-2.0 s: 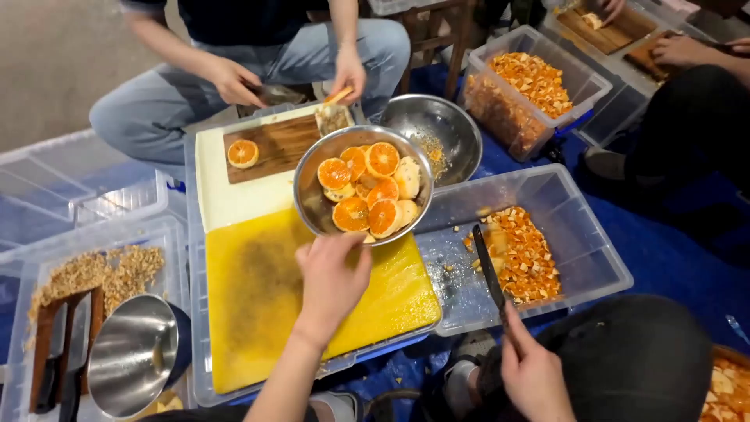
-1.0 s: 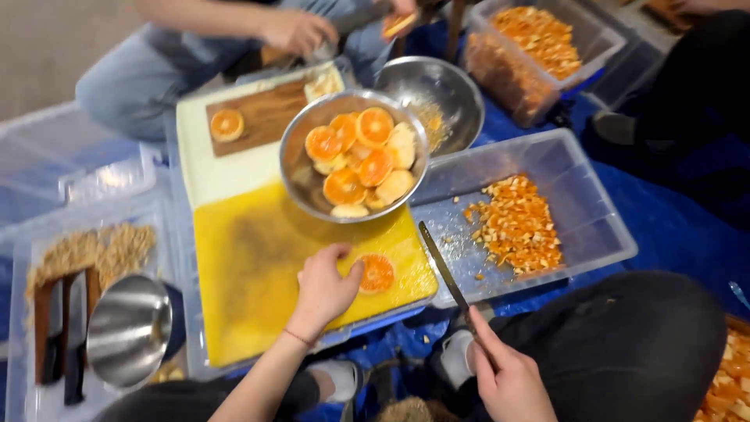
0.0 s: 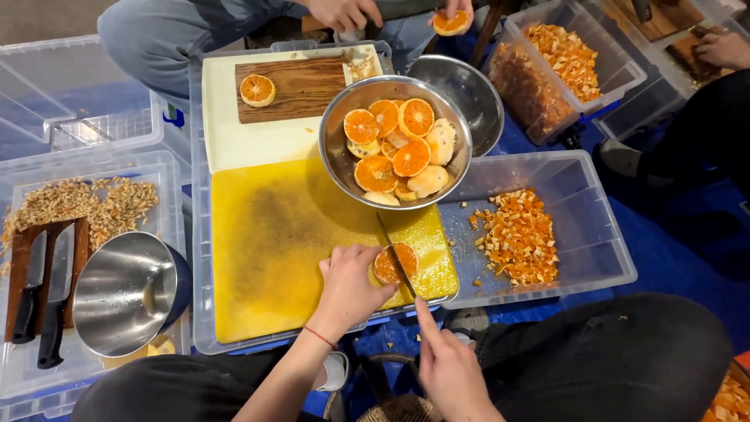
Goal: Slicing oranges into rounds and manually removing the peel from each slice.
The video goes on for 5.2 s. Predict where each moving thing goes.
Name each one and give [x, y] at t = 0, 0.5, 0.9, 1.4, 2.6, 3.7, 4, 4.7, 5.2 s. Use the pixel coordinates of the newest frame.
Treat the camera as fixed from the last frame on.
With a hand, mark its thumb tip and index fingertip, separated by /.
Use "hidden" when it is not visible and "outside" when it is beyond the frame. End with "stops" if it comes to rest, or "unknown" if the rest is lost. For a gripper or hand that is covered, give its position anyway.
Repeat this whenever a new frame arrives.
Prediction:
black kitchen knife: [400, 267] [398, 274] [403, 296] [458, 284] [423, 261] [411, 275] [421, 283] [474, 269] [463, 267]
orange slice: [395, 263] [397, 262] [397, 262] [412, 259] [411, 256] [413, 254] [416, 253] hidden hidden
orange slice with pale back: [411, 157] [411, 157] [411, 157] [411, 157] [411, 157] [411, 157] [411, 157] [411, 157] [407, 192]
left hand: [398, 283]/[383, 249] [388, 282]/[382, 261] [381, 276]/[381, 267] [431, 278]/[397, 245] [418, 274]/[407, 242] [402, 273]/[400, 262] [396, 277]/[378, 250] [433, 154]/[397, 152] [392, 135]/[369, 140]
right hand: [425, 343]/[419, 299] [423, 354]/[418, 307] [431, 377]/[429, 328] [479, 360]/[478, 320] [447, 335]/[442, 291] [443, 354]/[433, 306] [453, 362]/[449, 319] [487, 325]/[485, 286] [478, 322]/[474, 284]

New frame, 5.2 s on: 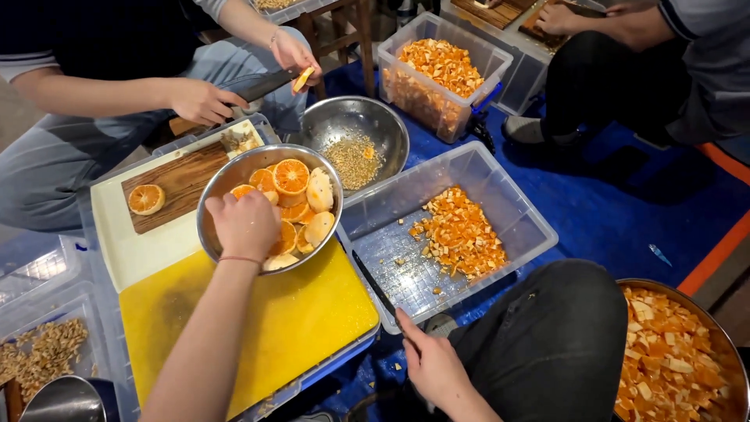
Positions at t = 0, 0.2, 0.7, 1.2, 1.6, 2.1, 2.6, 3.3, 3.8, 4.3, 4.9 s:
black kitchen knife: [380, 295] [378, 295] [383, 300] [355, 325] [342, 315] [333, 315] [326, 316] [320, 325] [381, 330] [354, 318] [336, 307]
orange slice with pale back: [304, 245] [305, 259] [309, 301] [314, 313] [314, 318] [315, 315] [315, 314] [316, 313] [328, 312] [320, 317] [320, 314]
left hand: [271, 202]/[255, 212] [270, 215]/[264, 218] [316, 307]/[292, 292] [314, 327]/[301, 313] [319, 326]/[311, 308] [308, 325]/[307, 313] [304, 323]/[306, 315] [304, 328]/[309, 329] [341, 314]/[335, 292] [337, 324]/[321, 301] [332, 330]/[318, 304]
right hand: [406, 344]/[396, 307] [405, 345]/[395, 309] [414, 357]/[405, 320] [399, 388]/[383, 351] [387, 387]/[368, 345] [373, 387]/[356, 345] [364, 387]/[350, 344] [361, 393]/[345, 356] [427, 397]/[411, 357] [402, 396]/[379, 346] [382, 379]/[363, 334]

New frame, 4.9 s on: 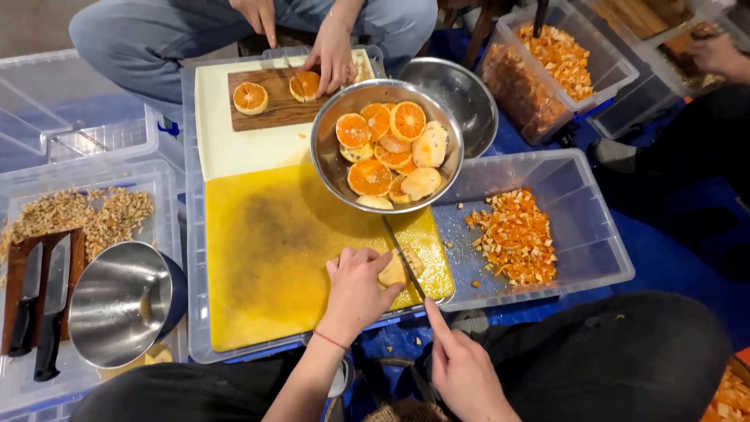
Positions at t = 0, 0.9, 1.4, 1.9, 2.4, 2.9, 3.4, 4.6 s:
black kitchen knife: [408, 265] [408, 300] [393, 271] [376, 312] [466, 266] [476, 273] [426, 298] [386, 307]
orange slice with thick pith: [407, 121] [407, 121] [407, 121] [407, 121] [407, 121] [442, 136] [366, 270] [369, 268]
left hand: [403, 285]/[393, 255] [381, 280]/[382, 281] [382, 283]/[384, 286] [329, 265]/[317, 246] [406, 121]/[385, 126] [440, 137]/[431, 150] [371, 291]/[345, 250] [356, 288]/[355, 272]
right hand: [437, 347]/[429, 299] [446, 383]/[436, 336] [425, 355]/[414, 307] [416, 372]/[402, 325] [479, 324]/[480, 291] [491, 333]/[489, 291] [465, 382]/[457, 342] [426, 390]/[415, 347]

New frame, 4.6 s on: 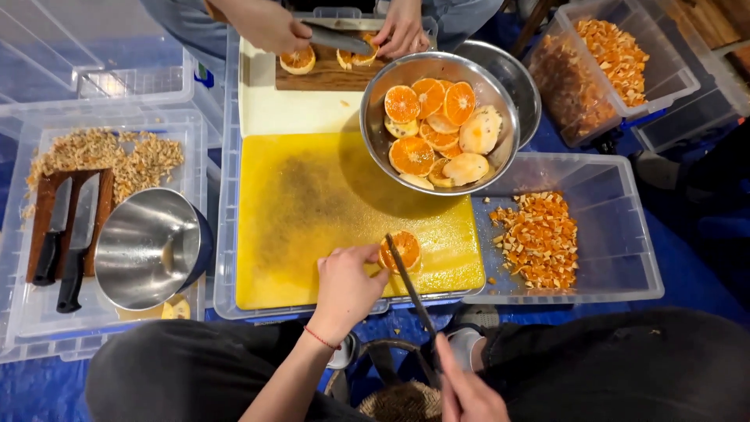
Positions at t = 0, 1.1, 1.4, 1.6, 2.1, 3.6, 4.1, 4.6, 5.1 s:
black kitchen knife: [414, 293] [472, 294] [462, 288] [447, 261] [443, 274] [533, 261] [518, 263] [504, 266] [474, 292]
orange slice with thick pith: [400, 251] [433, 250] [431, 248] [429, 249] [430, 247] hidden hidden hidden hidden
small orange slice with spotted pale back: [401, 103] [401, 103] [401, 103] [401, 103] [401, 103] [401, 103] [420, 119] [446, 140] [423, 251]
left hand: [385, 269]/[385, 253] [436, 275]/[413, 216] [441, 266]/[430, 232] [440, 264]/[431, 232] [431, 263]/[424, 235] [431, 134]/[407, 119] [416, 111]/[406, 105] [449, 154]/[432, 162] [424, 263]/[415, 238]
right hand: [445, 380]/[440, 336] [502, 384]/[498, 341] [493, 384]/[483, 338] [465, 346]/[463, 298] [466, 362]/[463, 313] [534, 325]/[543, 288] unknown

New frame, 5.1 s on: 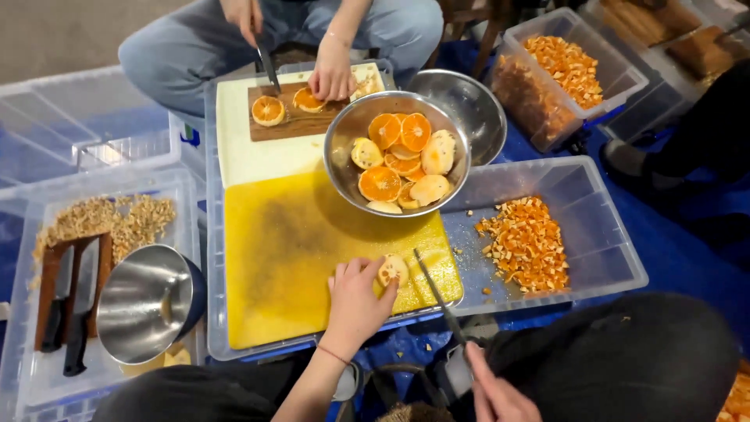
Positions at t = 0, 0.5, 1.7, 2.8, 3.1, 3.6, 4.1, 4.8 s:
black kitchen knife: [442, 302] [422, 294] [454, 286] [428, 282] [428, 306] [410, 302] [481, 268] [461, 266]
small orange slice with spotted pale back: [393, 271] [385, 274] [406, 264] [406, 270] [408, 269] [414, 267] hidden hidden
left hand: [394, 281]/[385, 259] [384, 277]/[381, 264] [403, 267]/[392, 266] [413, 284]/[398, 257] [401, 281]/[403, 272] [380, 276]/[374, 257] [411, 193]/[412, 196] [427, 132]/[430, 148]
right hand: [480, 380]/[471, 346] [459, 378]/[447, 339] [488, 368]/[486, 327] [462, 361]/[455, 323] [476, 390]/[456, 351] [453, 377]/[443, 337] [500, 330]/[499, 293] [485, 332]/[479, 294]

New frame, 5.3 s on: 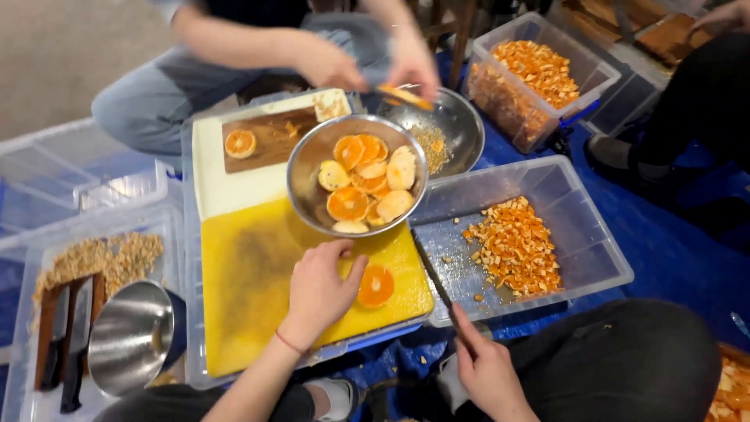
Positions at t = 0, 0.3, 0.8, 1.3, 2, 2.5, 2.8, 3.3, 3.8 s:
black kitchen knife: [437, 284] [404, 316] [382, 294] [369, 299] [425, 309] [431, 290] [427, 297] [410, 290] [397, 287]
thin orange slice: [374, 286] [371, 291] [371, 286] [371, 285] [387, 268] stops
left hand: [362, 258]/[352, 245] [375, 313]/[350, 277] [371, 305]/[358, 275] [359, 301]/[358, 292] [370, 276]/[375, 248] [384, 289]/[391, 255] [396, 290]/[380, 250] [395, 286]/[387, 257] [385, 287]/[378, 263]
right hand: [460, 344]/[454, 303] [447, 396]/[431, 360] [414, 370]/[405, 326] [401, 375]/[390, 330] [457, 386]/[451, 344] [463, 368]/[456, 321] [457, 380]/[452, 336] [437, 371]/[432, 326] [426, 367]/[419, 319]

